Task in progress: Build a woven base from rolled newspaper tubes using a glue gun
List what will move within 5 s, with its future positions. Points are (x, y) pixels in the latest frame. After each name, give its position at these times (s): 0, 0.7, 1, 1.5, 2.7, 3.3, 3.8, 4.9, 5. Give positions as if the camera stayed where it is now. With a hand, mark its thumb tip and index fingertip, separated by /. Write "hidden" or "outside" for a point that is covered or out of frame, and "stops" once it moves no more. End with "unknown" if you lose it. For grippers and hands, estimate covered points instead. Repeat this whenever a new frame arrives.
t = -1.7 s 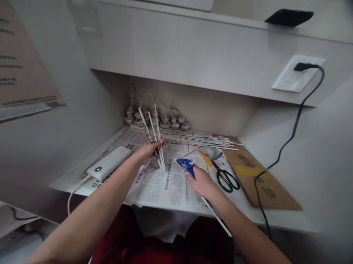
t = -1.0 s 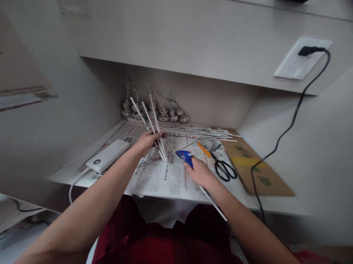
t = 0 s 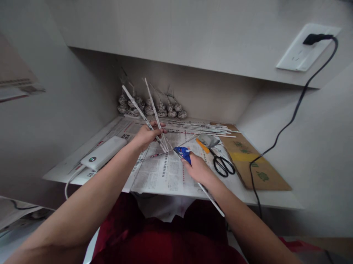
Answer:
bunch of long rolled newspaper tubes: (154, 127) (155, 123) (154, 123) (154, 124) (157, 123) (154, 124) (157, 124) (166, 124) (166, 124)
left hand: (166, 130)/(165, 126) (169, 139)/(166, 128) (168, 134)/(165, 128) (171, 135)/(165, 131) (172, 127)/(168, 134) (168, 126)/(166, 133) (172, 130)/(169, 134) (174, 130)/(173, 135) (174, 130)/(173, 135)

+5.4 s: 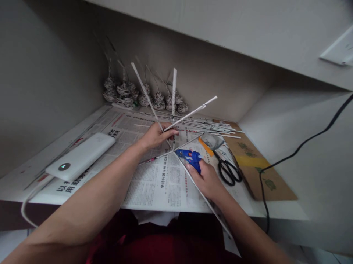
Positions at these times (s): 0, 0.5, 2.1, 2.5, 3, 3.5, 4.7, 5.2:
blue glue gun: (190, 157) (190, 160) (187, 156) (191, 154) (191, 152) (193, 152) (190, 149) (192, 149)
bunch of long rolled newspaper tubes: (168, 122) (171, 126) (103, 84) (82, 71) (162, 142) stops
left hand: (178, 132)/(175, 136) (181, 134)/(179, 138) (134, 103)/(103, 91) (111, 97)/(64, 70) (167, 148)/(168, 147) stops
right hand: (190, 165)/(190, 161) (189, 167)/(190, 165) (186, 164)/(187, 164) (189, 162)/(186, 161) (189, 160)/(188, 164) (192, 159)/(192, 164) (188, 157)/(191, 160) (191, 157)/(195, 163)

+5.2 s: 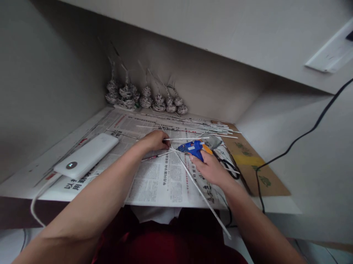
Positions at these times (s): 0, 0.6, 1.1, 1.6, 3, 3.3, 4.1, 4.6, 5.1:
bunch of long rolled newspaper tubes: (164, 140) (164, 141) (140, 92) (161, 115) (165, 124) (165, 124) (167, 125) (169, 126) (171, 128)
left hand: (167, 148)/(168, 147) (168, 148)/(169, 148) (161, 109)/(165, 110) (174, 123)/(170, 126) (178, 128)/(174, 130) (178, 129)/(174, 130) (180, 129)/(176, 131) (181, 131)/(177, 132) (183, 133)/(179, 133)

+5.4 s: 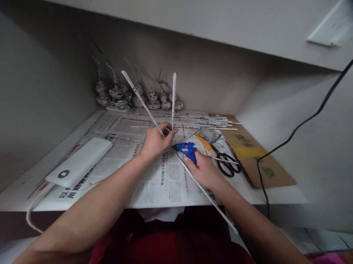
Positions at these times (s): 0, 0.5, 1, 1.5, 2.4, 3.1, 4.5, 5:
blue glue gun: (187, 150) (188, 147) (188, 150) (186, 150) (208, 160) (273, 160) (257, 150) (257, 150)
bunch of long rolled newspaper tubes: (165, 127) (165, 144) (171, 149) stops
crumpled gray scrap: (210, 135) (210, 135) (210, 135) (210, 135) (210, 135) (210, 135) (224, 126) (222, 133)
left hand: (177, 130)/(174, 131) (173, 156)/(174, 145) (171, 156)/(174, 143) stops
right hand: (186, 157)/(188, 159) (187, 155)/(189, 158) (186, 157)/(186, 156) (185, 155)/(187, 157) (206, 162)/(205, 165) (267, 163)/(276, 155) (228, 118)/(225, 122) (219, 126)/(222, 121)

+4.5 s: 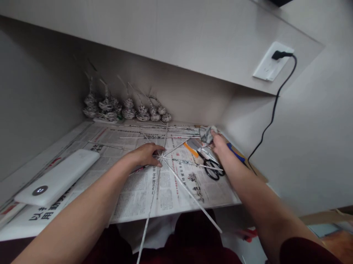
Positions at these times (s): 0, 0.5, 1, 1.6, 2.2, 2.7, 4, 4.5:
crumpled gray scrap: (207, 135) (206, 141) (208, 143) hidden hidden hidden hidden hidden
short white paper stick: hidden hidden hidden hidden (204, 151) (202, 148) (200, 146) (196, 151)
right hand: (210, 129)/(208, 132) (202, 135)/(205, 130) (203, 137)/(204, 134) (203, 147)/(206, 148) (211, 155)/(209, 154) (202, 149)/(200, 149) (196, 142)/(196, 143) (199, 134)/(199, 136)

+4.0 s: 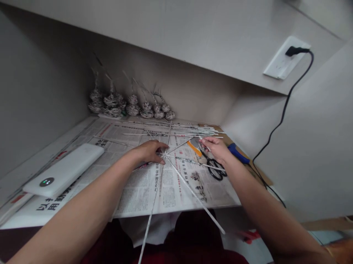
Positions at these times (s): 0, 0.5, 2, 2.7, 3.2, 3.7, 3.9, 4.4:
short white paper stick: (204, 145) (201, 150) (194, 156) stops
right hand: (200, 140)/(200, 141) (204, 132)/(203, 135) (170, 155)/(167, 157) (169, 156)/(166, 157) (168, 158)/(166, 161) (172, 154)/(167, 153) (170, 153)/(166, 152) (168, 158)/(164, 160)

